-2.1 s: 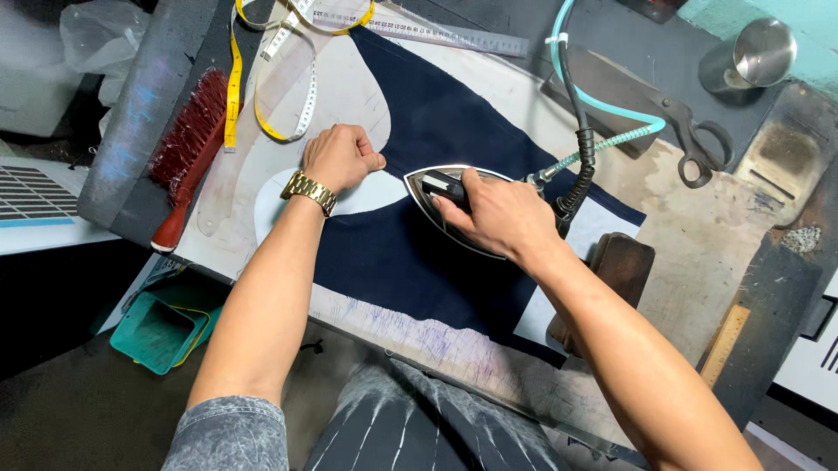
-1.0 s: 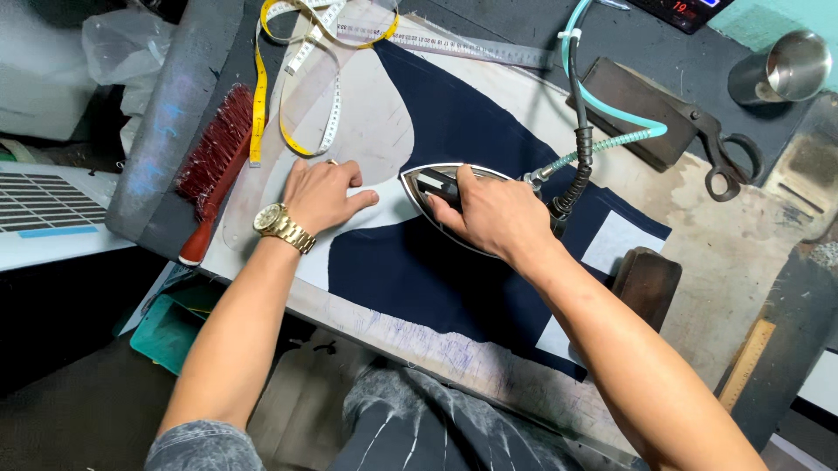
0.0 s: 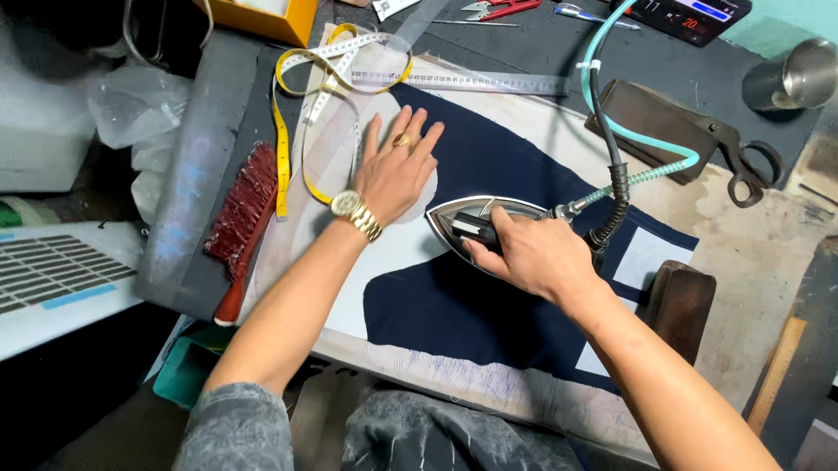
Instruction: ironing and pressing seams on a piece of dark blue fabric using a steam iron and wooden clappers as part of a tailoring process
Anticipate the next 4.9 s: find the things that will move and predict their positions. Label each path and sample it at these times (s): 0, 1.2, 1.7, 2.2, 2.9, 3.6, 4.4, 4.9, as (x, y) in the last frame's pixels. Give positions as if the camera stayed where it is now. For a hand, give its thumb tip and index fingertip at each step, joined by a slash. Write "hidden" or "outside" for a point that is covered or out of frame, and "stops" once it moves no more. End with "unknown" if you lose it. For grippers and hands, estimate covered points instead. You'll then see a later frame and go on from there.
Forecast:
steam iron with black handle: (500, 238) (479, 227) (498, 234) (515, 240) (505, 253) (496, 253) (502, 253) (495, 249)
dark wooden clapper with small holes: (652, 131) (652, 131) (652, 131) (667, 145) (580, 268) (493, 392) (500, 395) (499, 397)
clear plastic curved ruler: (318, 150) (300, 144) (279, 147) stops
left hand: (425, 155)/(431, 123) (336, 160)/(331, 139) (662, 315)/(661, 303) (685, 190)/(706, 135) (662, 332)/(612, 285) (514, 421)/(516, 388) (518, 414)/(517, 388) (519, 411)/(518, 390)
right hand: (468, 245)/(504, 235) (450, 240)/(484, 230) (462, 244)/(488, 232) (475, 251)/(495, 240) (459, 246)/(483, 233) (458, 244)/(495, 233) (460, 241)/(494, 227) (455, 239)/(494, 225)

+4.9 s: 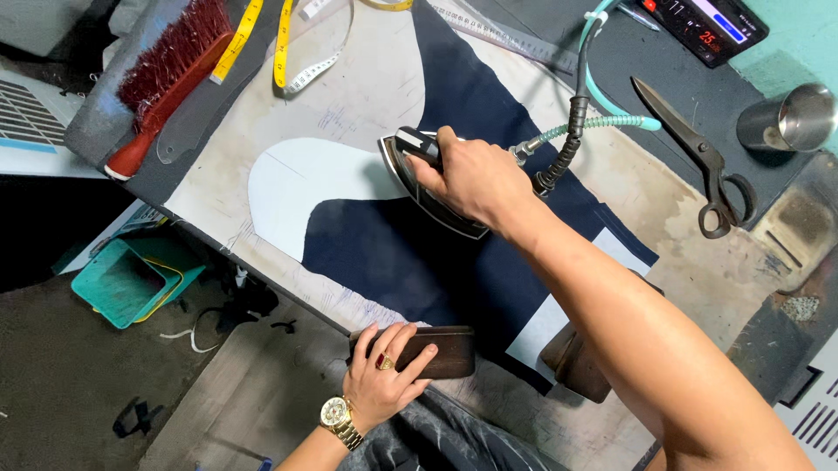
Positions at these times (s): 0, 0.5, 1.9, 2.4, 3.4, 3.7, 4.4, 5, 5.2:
dark wooden clapper with small holes: (414, 352) (414, 353) (415, 352) (416, 352) (415, 352) (414, 352) (414, 348) (457, 294) (474, 295)
left hand: (430, 372)/(434, 346) (431, 371)/(434, 346) (431, 374)/(434, 346) (430, 373)/(434, 346) (431, 374)/(434, 347) (430, 377)/(435, 345) (429, 379)/(436, 337) (460, 296)/(488, 285) (480, 315)/(510, 288)

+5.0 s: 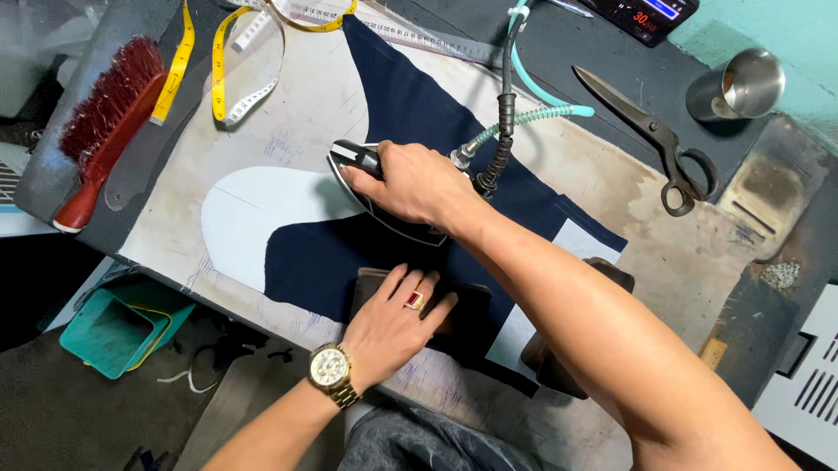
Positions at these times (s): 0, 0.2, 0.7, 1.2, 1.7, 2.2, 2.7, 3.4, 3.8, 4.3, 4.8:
steam iron with black handle: (395, 191) (392, 191) (382, 183) (370, 177) (351, 162) (326, 146) (306, 132) (276, 113) (266, 104) (326, 48) (688, 294)
dark wooden clapper with small holes: (419, 306) (439, 305) hidden hidden hidden hidden hidden hidden hidden (422, 198) (399, 189)
left hand: (423, 309)/(449, 293) (450, 324)/(472, 293) (488, 289)/(501, 286) (479, 258)/(494, 249) (461, 250)/(477, 237) (443, 238)/(458, 221) (434, 231)/(447, 210) (419, 224)/(433, 200) (420, 224)/(433, 199) (409, 225)/(432, 196) (393, 217)/(419, 191)
right hand: (343, 171)/(391, 181) (343, 172)/(385, 181) (334, 159)/(378, 168) (315, 150)/(366, 162) (296, 128)/(348, 146) (266, 111)/(323, 133) (244, 93)/(301, 115) (204, 68)/(272, 90) (192, 60)/(261, 85) outside/(331, 22) (721, 232)/(731, 304)

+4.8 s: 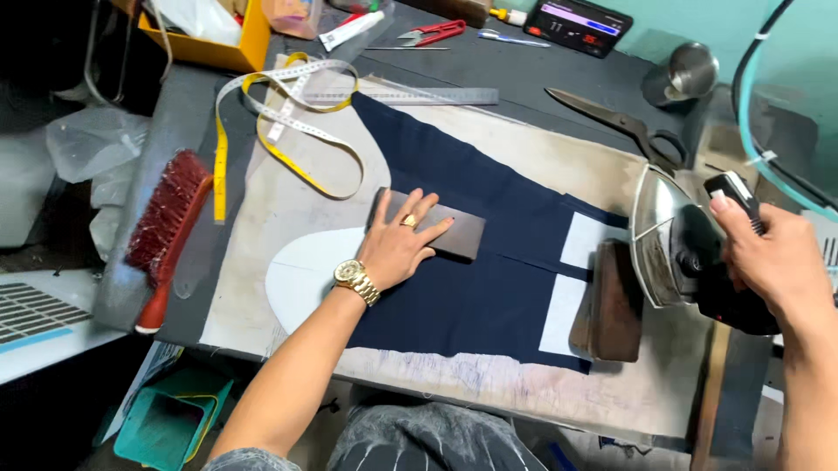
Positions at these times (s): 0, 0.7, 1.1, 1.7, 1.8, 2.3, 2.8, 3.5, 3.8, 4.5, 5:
steam iron with black handle: (700, 251) (738, 262) (745, 255) (745, 255) (745, 255) (745, 255) (745, 255) (740, 252) (727, 244) (561, 264) (565, 266)
brown wooden clapper block: (618, 301) (655, 302) (610, 278) (416, 220) stops
dark reddish wooden clapper block: (588, 310) (588, 310) (588, 310) (653, 300) (663, 319) (653, 404) stops
left hand: (433, 249)/(451, 222) (679, 351)/(638, 294) (616, 318)/(611, 279) (542, 286)/(548, 263) (573, 314)/(585, 293) (550, 313)/(552, 303) (611, 305)/(613, 291) (619, 309)/(623, 277) (614, 323)/(609, 281) (636, 316)/(618, 315) (629, 324)/(616, 314)
right hand: (712, 197)/(737, 251) (744, 222)/(760, 258) (714, 278)/(729, 260) (628, 333)/(646, 295) (647, 353)/(669, 319) (647, 351)/(650, 325) (606, 310)/(632, 256) (793, 227)/(814, 213) (753, 215)/(757, 234) (555, 274)/(573, 260) (559, 275)/(581, 263)

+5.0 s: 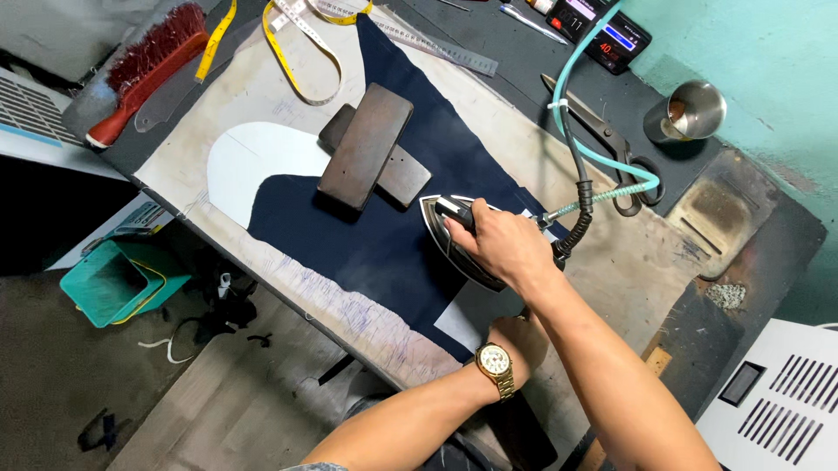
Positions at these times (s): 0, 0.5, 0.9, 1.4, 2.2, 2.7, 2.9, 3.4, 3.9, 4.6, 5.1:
left hand: (534, 343)/(526, 328) (526, 345)/(522, 344) (527, 347)/(522, 351) (524, 344)/(521, 346) (520, 348)/(520, 334) (513, 348)/(514, 339) (527, 337)/(528, 308) (527, 342)/(526, 298) (529, 339)/(533, 343) (531, 349)/(526, 349) (526, 351)/(518, 340)

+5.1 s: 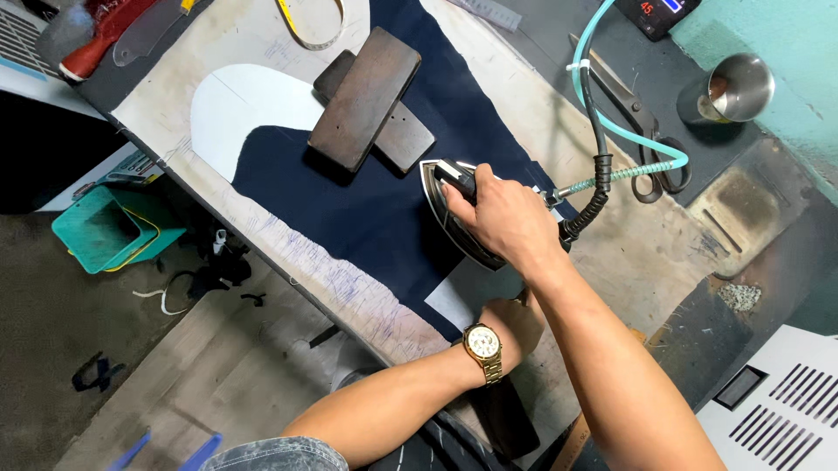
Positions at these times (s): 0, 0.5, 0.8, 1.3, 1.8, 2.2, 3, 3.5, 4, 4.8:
steam iron with black handle: (478, 215) (478, 220) (491, 228) (513, 244) (518, 248) (522, 250) (535, 252) stops
brown wooden clapper block: (364, 99) (364, 99) (364, 99) (370, 100) (430, 189) stops
left hand: (519, 335)/(512, 322) (518, 333)/(518, 330) (512, 334)/(513, 332) (384, 137)/(355, 91) (431, 225)/(423, 184) (433, 225)/(422, 189) (421, 208)/(422, 191) stops
right hand: (443, 187)/(484, 202) (444, 194)/(487, 208) (458, 211)/(499, 222) (479, 226)/(520, 237) (485, 234)/(523, 245) (490, 237)/(527, 249) stops

